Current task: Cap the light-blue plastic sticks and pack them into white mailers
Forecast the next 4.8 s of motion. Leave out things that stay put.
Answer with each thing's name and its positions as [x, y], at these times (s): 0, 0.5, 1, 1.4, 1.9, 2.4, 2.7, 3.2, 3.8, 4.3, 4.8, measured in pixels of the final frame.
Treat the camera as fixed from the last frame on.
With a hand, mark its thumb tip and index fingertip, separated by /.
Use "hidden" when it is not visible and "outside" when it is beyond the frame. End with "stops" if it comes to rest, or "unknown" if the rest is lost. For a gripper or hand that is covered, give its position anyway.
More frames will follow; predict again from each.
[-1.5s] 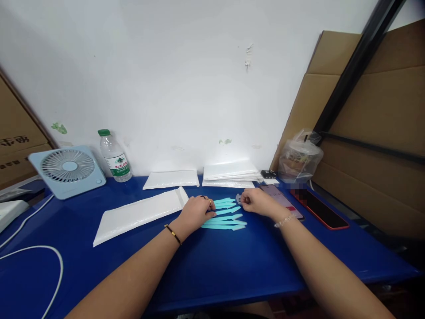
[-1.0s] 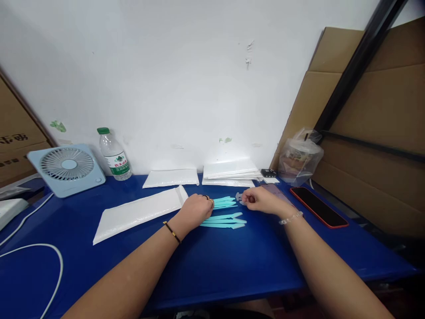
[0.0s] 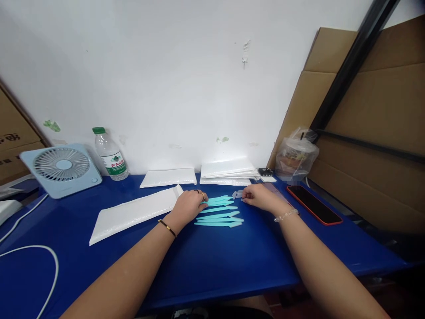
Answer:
light-blue plastic stick: hidden [215, 196] [215, 187] [218, 190] [221, 196] hidden hidden hidden hidden hidden hidden
left hand: [206, 204]/[206, 204] [204, 194]/[203, 198] [206, 191]/[199, 203] [207, 190]/[198, 205] [209, 198]/[208, 207] [208, 206]/[208, 206] [206, 207]/[206, 209] [206, 202]/[204, 205] [209, 205]/[207, 202] [205, 201]/[204, 203] [203, 197]/[200, 199]
right hand: [246, 200]/[244, 201] [241, 193]/[238, 194] [242, 184]/[237, 184] [242, 187]/[235, 183] [240, 188]/[231, 182] [243, 198]/[242, 199] [240, 196]/[239, 197] [237, 198]/[235, 199] [235, 195]/[235, 193] [239, 192]/[241, 189] [237, 186]/[240, 188]

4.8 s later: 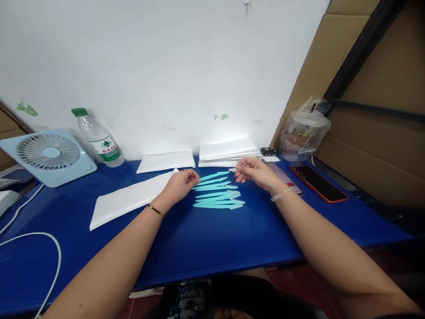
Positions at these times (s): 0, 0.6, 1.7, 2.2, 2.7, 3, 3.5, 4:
right hand: [236, 167]/[240, 168] [231, 174]/[233, 176] [238, 175]/[239, 177] [235, 177]/[236, 179] [237, 178]/[235, 181] [234, 179]/[233, 182] [233, 180]/[232, 183] [245, 170]/[242, 169]

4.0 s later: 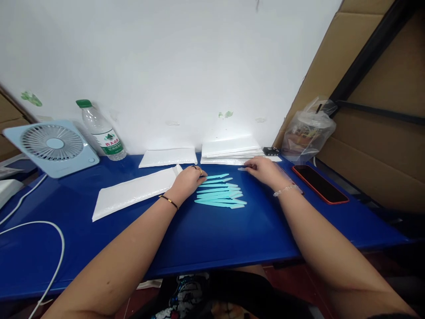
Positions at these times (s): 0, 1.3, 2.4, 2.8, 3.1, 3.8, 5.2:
white bubble mailer: [135, 191] [135, 191] [142, 188] [176, 188] [187, 186] [202, 250] [155, 150]
bunch of light-blue plastic sticks: [220, 194] [221, 197] [222, 181] [221, 183] [221, 177] hidden hidden
left hand: [205, 178]/[207, 178] [219, 211]/[215, 186] [173, 195]/[171, 163] [198, 195]/[204, 169] [210, 197]/[216, 165] [208, 270]/[220, 204] [178, 237]/[178, 219]
right hand: [247, 168]/[244, 167] [228, 218]/[220, 182] [235, 188]/[235, 189] [237, 181]/[232, 180] [228, 179]/[217, 174] [242, 249]/[236, 241] [219, 148]/[214, 139]

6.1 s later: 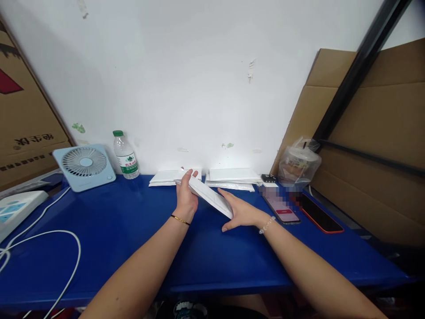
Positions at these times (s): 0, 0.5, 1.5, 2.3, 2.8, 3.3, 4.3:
white bubble mailer: [209, 196] [195, 181] [194, 175] [147, 205] stops
bunch of light-blue plastic sticks: hidden [225, 208] [210, 210] [224, 213] stops
left hand: [190, 171]/[185, 169] [186, 154]/[171, 145] [179, 138]/[167, 128] [186, 209]/[188, 189] [206, 208]/[204, 207] [207, 198]/[207, 200] [216, 209]/[212, 210]
right hand: [224, 231]/[218, 190] [219, 220]/[215, 195] [218, 216]/[211, 202] [235, 198]/[230, 197] [232, 208]/[228, 207] [225, 197]/[223, 197] [232, 211]/[234, 208]

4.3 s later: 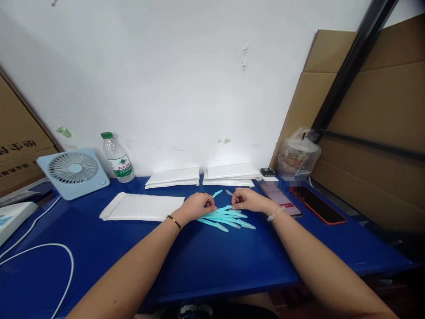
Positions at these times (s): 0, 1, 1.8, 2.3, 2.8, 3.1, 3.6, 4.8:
left hand: [216, 208]/[212, 209] [212, 201]/[215, 200] [215, 205]/[213, 207] [215, 203]/[213, 201] [213, 202]/[212, 198] [215, 206]/[216, 199] [216, 202]/[216, 203] [215, 203]/[218, 197]
right hand: [233, 209]/[235, 206] [233, 194]/[232, 193] [235, 203]/[238, 204] [232, 212]/[234, 209] [235, 201]/[238, 199] [235, 218]/[236, 213] [232, 203]/[235, 203] [239, 207]/[240, 202]

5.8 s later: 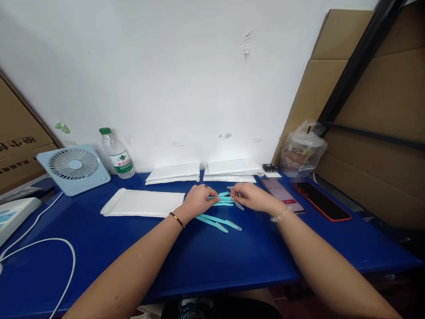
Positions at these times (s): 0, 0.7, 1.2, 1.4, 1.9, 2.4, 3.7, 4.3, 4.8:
light-blue plastic stick: hidden hidden hidden hidden hidden hidden [222, 203] [220, 191] [222, 189]
left hand: [220, 199]/[218, 201] [213, 201]/[216, 194] [216, 197]/[214, 200] [215, 199]/[215, 193] [218, 211]/[215, 212] [214, 189]/[213, 196] [216, 207]/[218, 201] [218, 194]/[218, 195] [219, 191]/[216, 198]
right hand: [234, 198]/[234, 200] [234, 223]/[235, 215] [237, 196]/[239, 198] [238, 193]/[237, 193] [231, 204]/[226, 197] [241, 181]/[239, 181] [242, 208]/[240, 208] [242, 194]/[241, 196] [238, 180]/[234, 180]

